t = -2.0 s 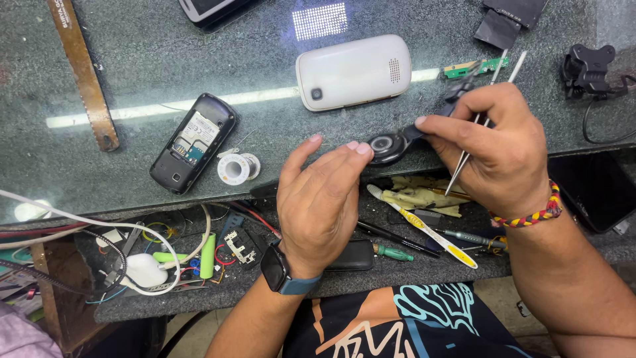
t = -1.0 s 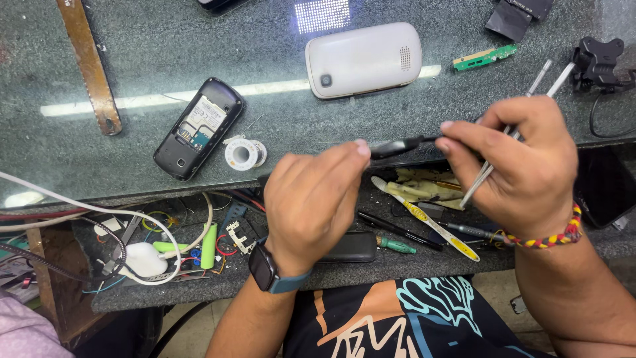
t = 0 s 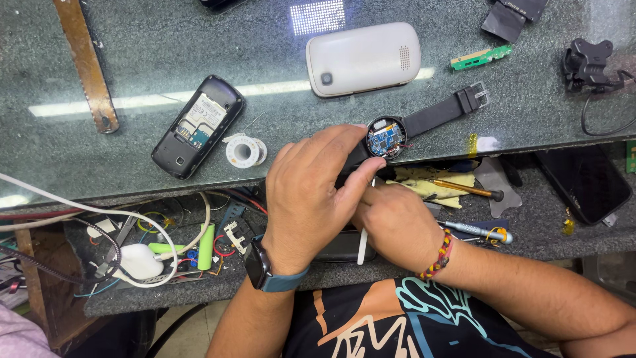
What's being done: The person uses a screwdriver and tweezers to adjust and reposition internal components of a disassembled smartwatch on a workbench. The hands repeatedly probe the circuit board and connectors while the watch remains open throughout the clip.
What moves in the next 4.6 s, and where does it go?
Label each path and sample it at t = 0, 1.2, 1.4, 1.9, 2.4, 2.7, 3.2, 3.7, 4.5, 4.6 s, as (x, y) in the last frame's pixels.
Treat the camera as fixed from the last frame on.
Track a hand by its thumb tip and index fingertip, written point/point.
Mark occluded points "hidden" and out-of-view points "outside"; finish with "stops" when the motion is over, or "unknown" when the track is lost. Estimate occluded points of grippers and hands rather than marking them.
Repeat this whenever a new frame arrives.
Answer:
metal tweezers: (367, 221) (486, 108) (471, 95) (534, 140) (486, 174) (483, 173) (482, 174) (480, 175) (474, 182) (472, 185)
left hand: (379, 165)/(362, 131) (373, 167)/(361, 133) (373, 165)/(362, 132) (375, 165)/(364, 131) (376, 165)/(367, 136) (374, 167)/(368, 144) (377, 170)/(368, 152) (379, 171)/(369, 150) (376, 172)/(367, 153) (375, 172)/(366, 156)
right hand: (354, 222)/(358, 215) (441, 96)/(450, 89) (432, 86)/(437, 76) (500, 107)/(490, 91) (440, 162)/(464, 164) (437, 160)/(461, 161) (435, 160)/(459, 161) (432, 155)/(461, 161) (428, 164)/(455, 168) (425, 166)/(450, 168)

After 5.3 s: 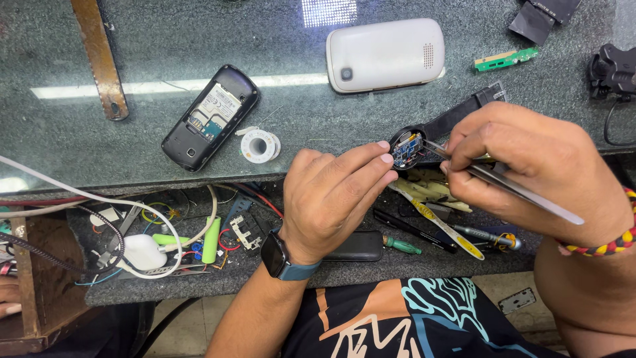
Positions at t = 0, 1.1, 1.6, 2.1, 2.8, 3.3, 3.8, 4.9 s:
metal tweezers: (502, 181) (505, 179) (508, 182) (515, 189) (520, 182) (517, 176) (521, 173) (468, 169)
right hand: (452, 176)/(462, 163) (452, 176)/(466, 165) (450, 173)/(470, 169) (452, 177)/(476, 173) (457, 173)/(476, 168) (456, 171)/(476, 163) (460, 167)/(486, 164) (426, 154)/(431, 140)

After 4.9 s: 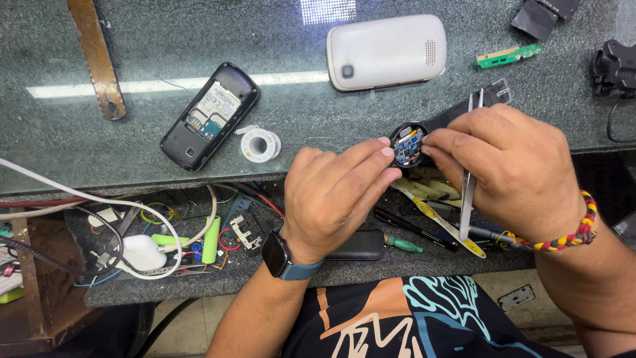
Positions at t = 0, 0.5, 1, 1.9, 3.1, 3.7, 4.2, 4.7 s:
metal tweezers: (470, 167) (515, 114) (540, 107) (485, 194) (464, 206) (438, 202) (434, 199) (431, 196)
left hand: (394, 172)/(386, 149) (394, 173)/(387, 151) (394, 170)/(388, 148) (396, 167)/(391, 141) (395, 167)/(384, 134) stops
right hand: (428, 153)/(433, 138) (469, 95)/(481, 93) (499, 81)/(500, 79) (425, 185)/(449, 183) (417, 184)/(439, 191) (397, 178)/(414, 187) (395, 180)/(407, 187) (398, 189)/(395, 189)

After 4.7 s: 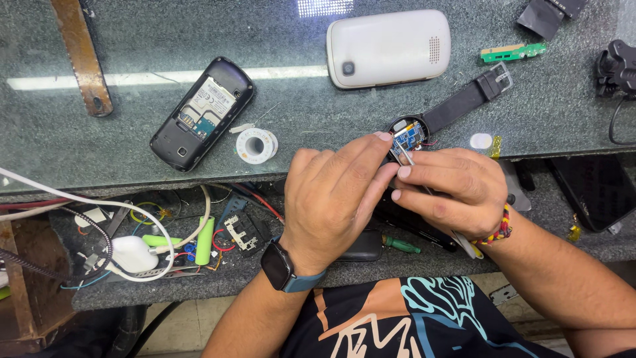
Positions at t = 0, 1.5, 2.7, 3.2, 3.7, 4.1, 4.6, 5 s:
metal tweezers: (433, 199) (435, 200) (491, 193) (497, 194) (498, 187) (477, 200) (498, 161) (477, 150)
left hand: (392, 167)/(387, 135) (393, 170)/(393, 144) (403, 171)/(388, 124) stops
right hand: (399, 191)/(397, 191) (403, 193)/(398, 192) (437, 166)/(465, 173) (445, 161)/(468, 170) (443, 156)/(467, 164) (430, 185)/(449, 190) (446, 147)/(464, 126) (424, 151)/(429, 125)

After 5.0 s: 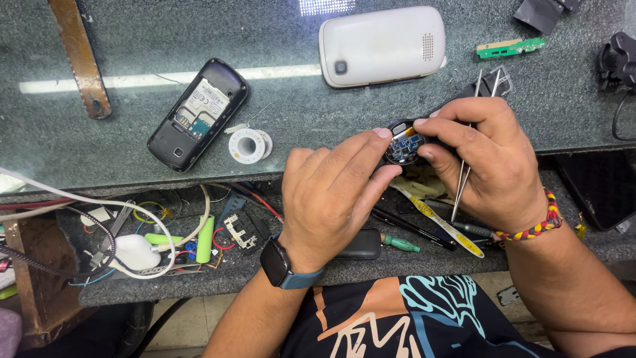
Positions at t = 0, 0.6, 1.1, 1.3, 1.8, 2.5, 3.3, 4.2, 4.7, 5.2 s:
left hand: (396, 170)/(385, 132) (398, 170)/(386, 131) (397, 173)/(385, 131) (397, 171)/(383, 132) (395, 171)/(383, 130) (397, 169)/(383, 130) (397, 171)/(388, 156) (392, 177)/(401, 155) (391, 173)/(399, 149) (385, 176)/(401, 148)
right hand: (417, 148)/(421, 122) (428, 143)/(425, 122) (420, 145)/(418, 119) (428, 149)/(426, 124) (416, 155)/(416, 121) (413, 162)/(417, 125) (424, 137)/(437, 116) (412, 144)/(426, 123) (416, 143)/(420, 128) (417, 153)/(413, 134)

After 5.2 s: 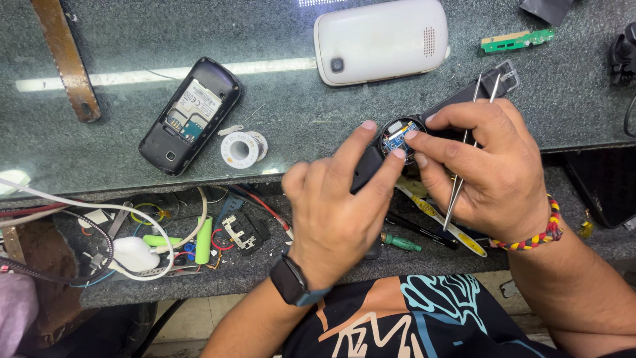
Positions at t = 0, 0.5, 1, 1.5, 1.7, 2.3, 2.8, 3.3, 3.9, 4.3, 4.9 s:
black round smartwatch: (401, 139) (401, 140) (399, 142) (433, 141) (433, 142) (508, 188) (501, 269) (453, 250) (422, 132) (421, 128) (426, 123)
metal tweezers: (465, 151) (501, 161) (465, 241) (456, 197) (455, 193) (508, 232) hidden hidden (519, 142) (516, 139) (592, 175)
left hand: (384, 179)/(401, 150) (396, 200)/(397, 171) (372, 238)/(360, 210) (410, 254)/(410, 226) (414, 223)/(425, 200) (493, 178)/(474, 98) (479, 263)/(493, 146) (395, 279)/(394, 226) (408, 183)/(423, 139) (409, 174)/(422, 135) (405, 172)/(417, 136)
right hand: (419, 154)/(413, 136) (445, 151)/(457, 133) (435, 226)/(414, 199) (421, 189)/(411, 176) (419, 188)/(411, 182) (469, 229)/(476, 205) (487, 294)/(470, 280) (489, 252)/(477, 194) (487, 149)/(491, 112) (487, 146)/(493, 111) outside/(599, 150)

